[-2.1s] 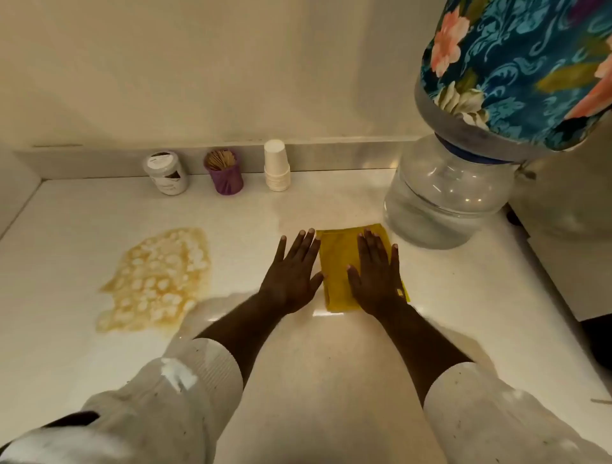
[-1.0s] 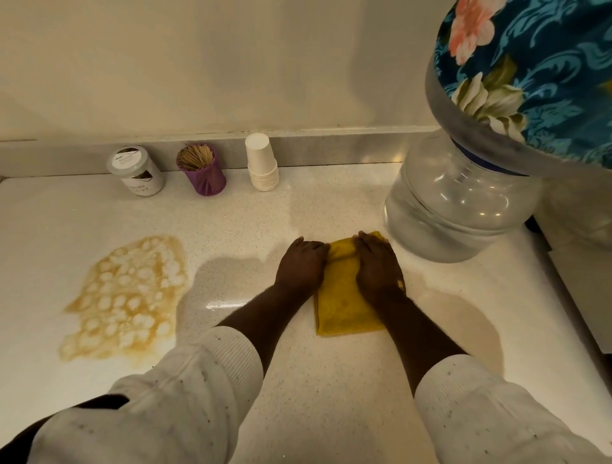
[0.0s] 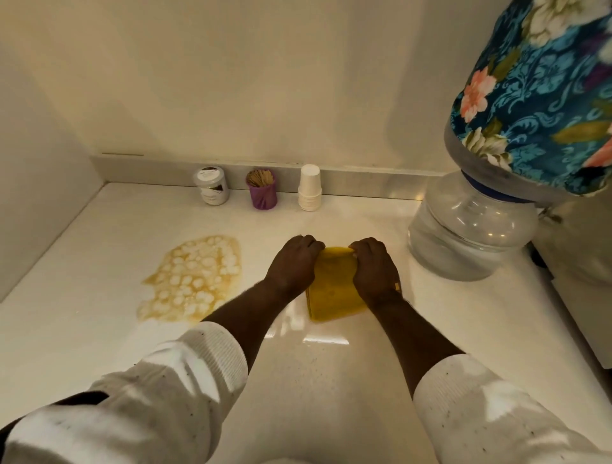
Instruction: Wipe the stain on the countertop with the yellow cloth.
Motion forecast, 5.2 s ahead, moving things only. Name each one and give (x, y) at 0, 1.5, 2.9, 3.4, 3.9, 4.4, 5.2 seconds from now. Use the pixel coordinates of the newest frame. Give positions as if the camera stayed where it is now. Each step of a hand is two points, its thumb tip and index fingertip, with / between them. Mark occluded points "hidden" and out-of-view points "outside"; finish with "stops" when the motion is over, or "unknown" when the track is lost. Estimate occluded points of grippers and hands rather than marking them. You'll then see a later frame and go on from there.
yellow cloth: (344, 282) (198, 270) (214, 252) (173, 246) (148, 286) (176, 309) (172, 318)
left hand: (302, 261)/(315, 247) (180, 254)/(191, 239) (148, 255)/(149, 237) (144, 255)/(143, 236) (136, 265)/(137, 242) (112, 302)/(112, 273) (112, 301)/(112, 273)
right hand: (353, 260)/(352, 250) (224, 259)/(230, 244) (191, 253)/(211, 230) (148, 250)/(169, 228) (118, 291)/(140, 264) (151, 306)/(180, 279) (150, 314)/(180, 287)

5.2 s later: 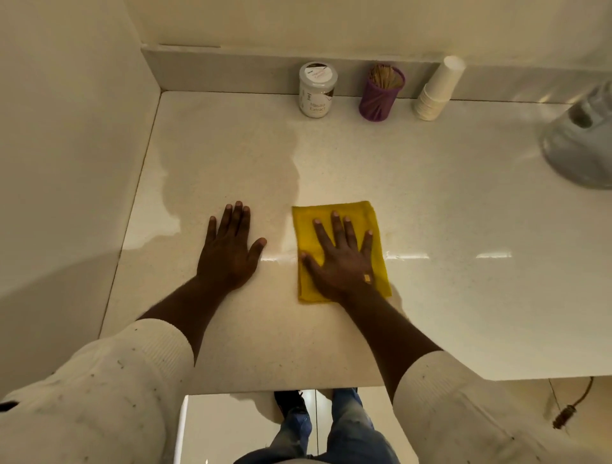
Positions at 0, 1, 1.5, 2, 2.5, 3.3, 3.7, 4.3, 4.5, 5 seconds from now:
yellow cloth: (339, 252) (372, 264) (400, 228) (307, 230) (359, 176) (312, 240) (362, 274) (298, 255) (293, 229) (376, 214)
right hand: (310, 249)/(329, 217) (343, 265)/(360, 231) (366, 222)/(388, 198) (274, 236)/(280, 200) (335, 173)/(342, 151) (281, 243)/(294, 212) (332, 269)/(350, 240) (265, 259)/(278, 226) (261, 233)/(274, 201) (350, 206)/(370, 185)

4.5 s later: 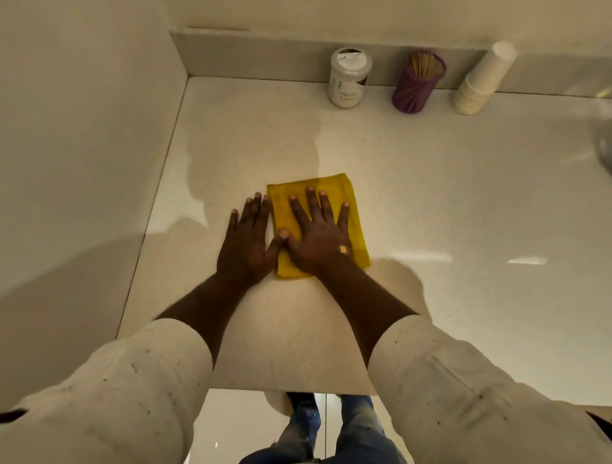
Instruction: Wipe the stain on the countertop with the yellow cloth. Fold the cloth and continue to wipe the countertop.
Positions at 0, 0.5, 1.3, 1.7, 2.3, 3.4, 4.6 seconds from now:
yellow cloth: (317, 226) (406, 214) (372, 301) (370, 299) (372, 302) (491, 267) outside
left hand: (282, 233)/(263, 198) (284, 233)/(264, 199) (327, 268)/(317, 228) (345, 271)/(341, 241) (336, 262)/(340, 252) (462, 232)/(476, 225) (593, 210)/(606, 201)
right hand: (283, 228)/(298, 195) (378, 204)/(400, 183) (345, 293)/(361, 255) (385, 280)/(385, 246) (393, 270)/(385, 254) (555, 260)/(541, 236) outside

